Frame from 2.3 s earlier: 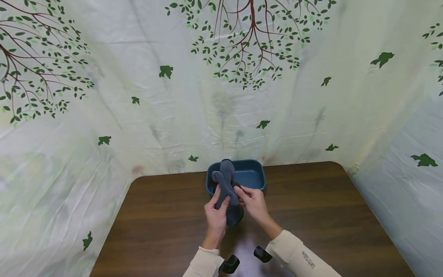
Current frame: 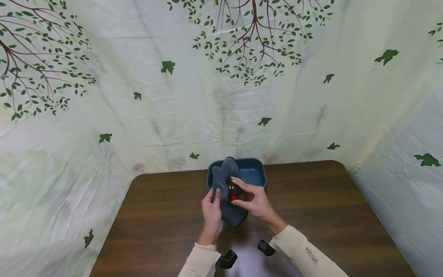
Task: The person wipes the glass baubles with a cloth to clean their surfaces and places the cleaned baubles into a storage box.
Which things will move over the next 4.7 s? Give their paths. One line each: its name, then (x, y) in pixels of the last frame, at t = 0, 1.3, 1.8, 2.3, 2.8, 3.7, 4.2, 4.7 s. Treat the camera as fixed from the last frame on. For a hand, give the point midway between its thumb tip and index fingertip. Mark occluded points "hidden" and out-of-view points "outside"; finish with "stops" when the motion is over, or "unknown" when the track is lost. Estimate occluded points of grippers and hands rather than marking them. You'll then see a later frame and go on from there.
right hand: (226, 192) (228, 179) (226, 184) (228, 182) (226, 187) (227, 184) (227, 181) (225, 188)

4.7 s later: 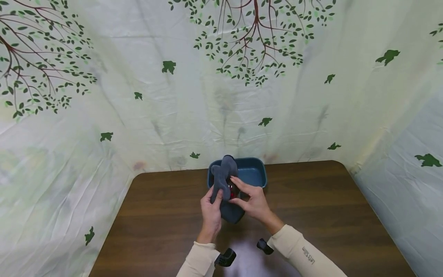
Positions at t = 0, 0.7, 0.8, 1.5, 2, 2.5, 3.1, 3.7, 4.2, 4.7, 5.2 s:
gray-blue cleaning cloth: (224, 187) (222, 188) (222, 188) (224, 186) (224, 188) (224, 186) (226, 186) (222, 187) (196, 186) (188, 188) (193, 195)
red glass bauble: (234, 190) (231, 189) (232, 189) (233, 186) (234, 189) (233, 187) (234, 188) (235, 189) (245, 180) (252, 177) (254, 178)
left hand: (216, 184) (213, 183) (213, 183) (215, 182) (216, 184) (214, 183) (219, 185) (212, 184) (187, 182) (182, 189) (189, 197)
right hand: (225, 190) (222, 188) (222, 188) (224, 184) (224, 188) (224, 186) (225, 184) (229, 183) (242, 174) (247, 172) (249, 175)

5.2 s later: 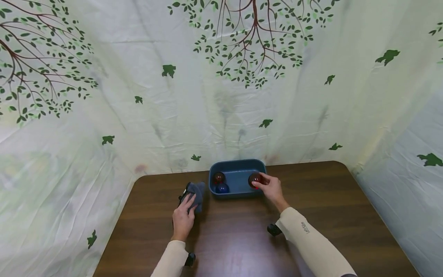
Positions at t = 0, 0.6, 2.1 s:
gray-blue cleaning cloth: (195, 197) (193, 210) (193, 213)
red glass bauble: (255, 180) (255, 182) (237, 176)
left hand: (190, 199) (199, 207) (205, 216)

